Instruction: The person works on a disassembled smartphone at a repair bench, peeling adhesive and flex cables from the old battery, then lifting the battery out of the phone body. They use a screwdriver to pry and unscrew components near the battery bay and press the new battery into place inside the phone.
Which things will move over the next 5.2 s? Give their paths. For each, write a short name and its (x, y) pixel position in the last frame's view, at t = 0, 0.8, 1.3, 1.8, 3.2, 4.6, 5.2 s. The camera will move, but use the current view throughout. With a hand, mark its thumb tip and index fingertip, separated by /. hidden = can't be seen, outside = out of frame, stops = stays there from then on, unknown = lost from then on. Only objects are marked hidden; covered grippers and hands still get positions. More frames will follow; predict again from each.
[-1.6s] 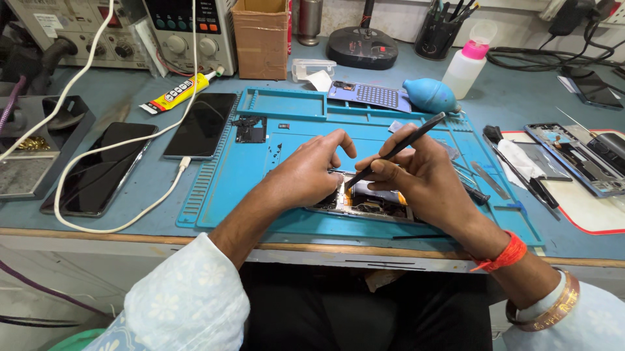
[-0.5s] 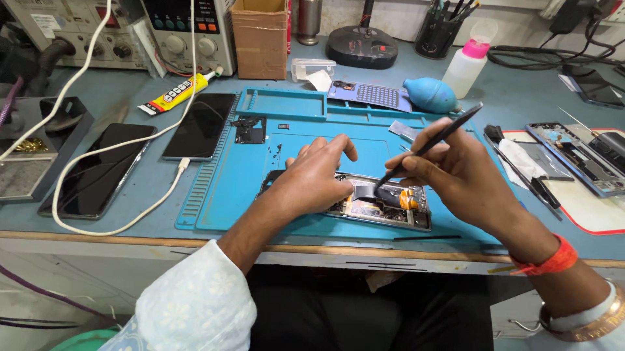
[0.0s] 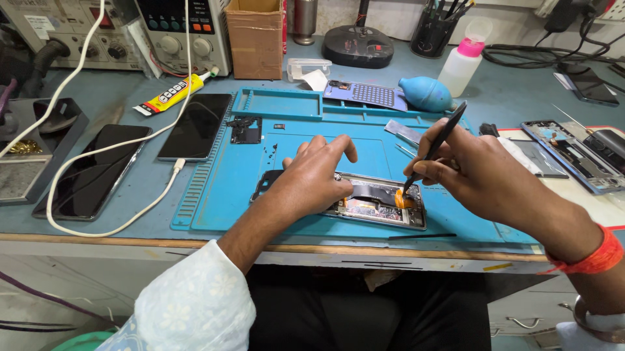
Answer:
black pry stick (spudger): (435, 146) (441, 152) (449, 153) (388, 156) stops
silver phone battery: (538, 159) (538, 159) (538, 159) hidden (532, 156) (406, 188) (402, 194)
left hand: (347, 192)/(348, 160) (347, 192)/(348, 166) (349, 194)/(352, 167) (342, 195)/(343, 167) (341, 228)/(331, 181) (380, 163)/(379, 162) (376, 165)/(380, 168)
right hand: (416, 167)/(428, 148) (427, 171)/(432, 156) (427, 172)/(431, 155) (446, 149)/(446, 126) (528, 171)/(553, 162) (435, 188)/(414, 177) (429, 195)/(418, 190)

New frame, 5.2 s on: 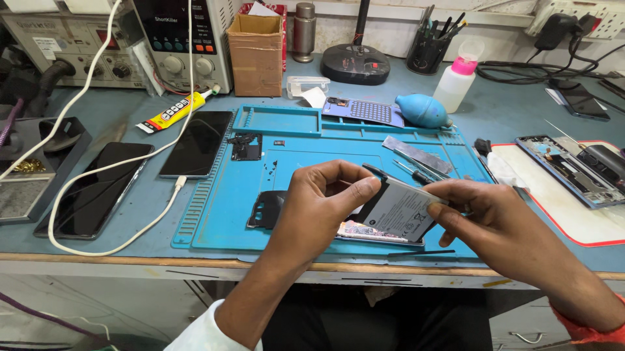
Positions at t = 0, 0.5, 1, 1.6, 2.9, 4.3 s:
silver phone battery: (401, 209) (399, 219) (399, 198) (411, 166) (426, 182) hidden
left hand: (375, 181)/(378, 183) (374, 187)/(375, 195) (378, 201)/(376, 191) (358, 217)/(337, 140) (331, 248)/(327, 190) (332, 189)/(333, 184)
right hand: (428, 210)/(416, 204) (427, 218)/(412, 209) (423, 210)/(419, 168) (418, 206)/(413, 149) (435, 209)/(433, 174) (383, 207)/(385, 204)

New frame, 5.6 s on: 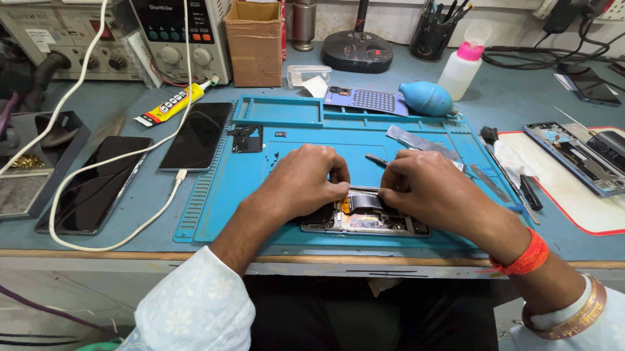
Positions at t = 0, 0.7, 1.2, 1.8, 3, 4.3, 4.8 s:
silver phone battery: hidden hidden hidden hidden (426, 172) (375, 205) (374, 206)
left hand: (344, 188)/(343, 183) (342, 190)/(340, 185) (342, 189)/(341, 184) (357, 190)/(352, 181) (345, 240)/(351, 168) (345, 242)/(343, 171) (347, 239)/(343, 172)
right hand: (385, 196)/(391, 190) (379, 193)/(392, 195) (379, 191)/(397, 183) (394, 194)/(392, 185) (430, 203)/(421, 162) (392, 238)/(368, 204) (391, 238)/(366, 206)

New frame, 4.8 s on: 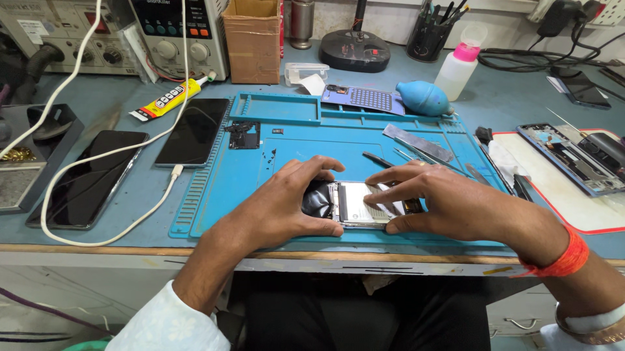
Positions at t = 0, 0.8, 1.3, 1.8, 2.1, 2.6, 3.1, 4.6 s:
left hand: (343, 237)/(340, 170) (344, 236)/(348, 203) (346, 233)/(351, 203) (345, 231)/(351, 200) (354, 228)/(334, 184) (354, 231)/(332, 189) (354, 241)/(313, 212) (347, 230)/(328, 208)
right hand: (387, 236)/(362, 204) (411, 214)/(385, 204) (389, 235)/(382, 209) (375, 221)/(373, 205) (378, 211)/(375, 204) stops

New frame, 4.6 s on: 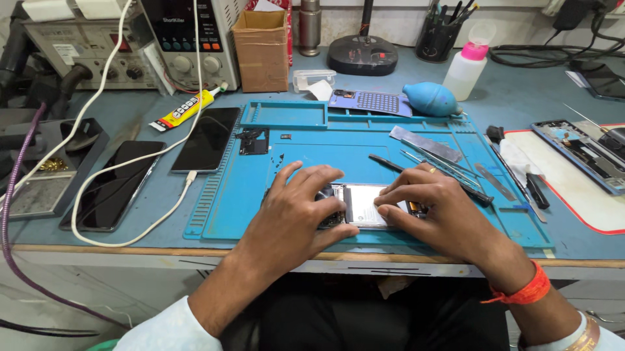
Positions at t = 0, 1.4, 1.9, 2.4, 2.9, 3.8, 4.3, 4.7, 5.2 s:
opened smartphone body: (349, 205) (348, 204) (351, 188) (366, 174) (368, 172) (356, 174) stops
silver phone battery: (373, 206) (378, 205) (378, 198) (389, 186) (390, 187) (375, 187) stops
small SIM card tray: (286, 137) (286, 137) (286, 137) hidden hidden (382, 201) (409, 216) (418, 228) (414, 227)
left hand: (355, 232)/(336, 210) (308, 229)/(306, 168) (265, 165)/(260, 140) (290, 145)/(285, 137) (286, 145)/(286, 138) (377, 204)/(376, 185) (406, 222)/(406, 197) (382, 211)/(375, 194) (384, 211)/(376, 196)
right hand: (385, 213)/(379, 206) (405, 198)/(395, 176) (386, 225)/(383, 180) (390, 212)/(398, 178) (387, 227)/(389, 183) (400, 208)/(391, 196) (424, 229)/(421, 217) (434, 241)/(429, 230) (428, 235)/(424, 230)

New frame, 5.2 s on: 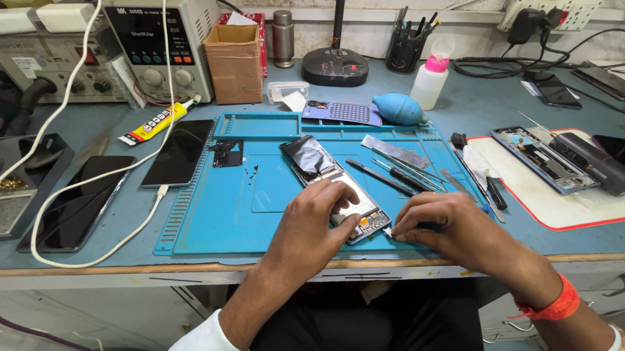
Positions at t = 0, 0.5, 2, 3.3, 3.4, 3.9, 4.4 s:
left hand: (359, 218)/(351, 203) (359, 218)/(351, 205) (360, 214)/(349, 206) (358, 211)/(346, 205) (351, 205)/(342, 199) (233, 164)/(233, 157) (231, 150)/(222, 138)
right hand: (402, 239)/(397, 234) (396, 241)/(397, 233) (395, 239)/(387, 224) (392, 235)/(391, 226) (394, 239)/(389, 229) (410, 198)/(409, 181) (413, 196)/(412, 181)

